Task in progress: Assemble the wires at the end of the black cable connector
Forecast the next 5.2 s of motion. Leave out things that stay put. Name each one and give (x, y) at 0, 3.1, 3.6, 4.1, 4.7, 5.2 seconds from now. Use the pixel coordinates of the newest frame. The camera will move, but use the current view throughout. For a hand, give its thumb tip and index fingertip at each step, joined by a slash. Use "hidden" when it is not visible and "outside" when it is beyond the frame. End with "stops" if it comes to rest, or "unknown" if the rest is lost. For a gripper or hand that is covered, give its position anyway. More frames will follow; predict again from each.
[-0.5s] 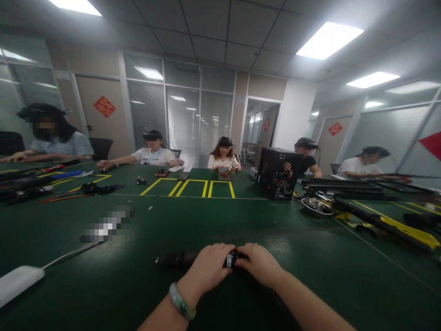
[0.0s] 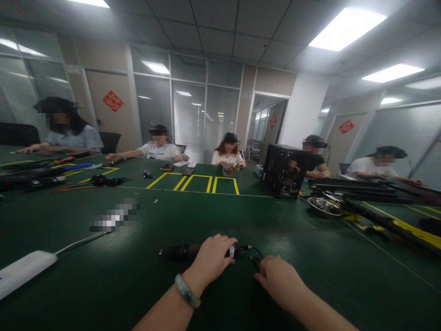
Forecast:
black cylindrical connector with cable: (198, 251) (207, 252) stops
right hand: (260, 275)/(263, 277) (244, 255)/(247, 260) (244, 256)/(246, 261) (245, 254)/(245, 258) (244, 241)/(244, 244) (252, 246)/(253, 249)

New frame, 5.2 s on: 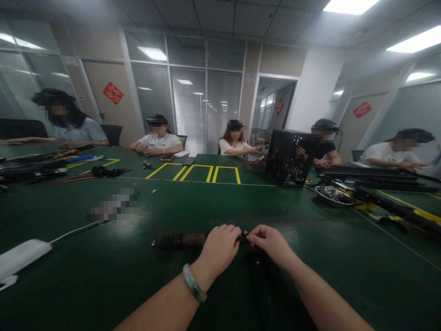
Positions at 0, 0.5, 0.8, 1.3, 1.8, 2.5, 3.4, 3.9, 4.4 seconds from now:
right hand: (250, 237)/(252, 239) (249, 247)/(249, 248) (250, 246)/(249, 247) (251, 247)/(250, 246) (245, 246)/(244, 247) (245, 245)/(245, 247) (246, 245)/(244, 244) (246, 243)/(244, 244) (248, 243)/(247, 245)

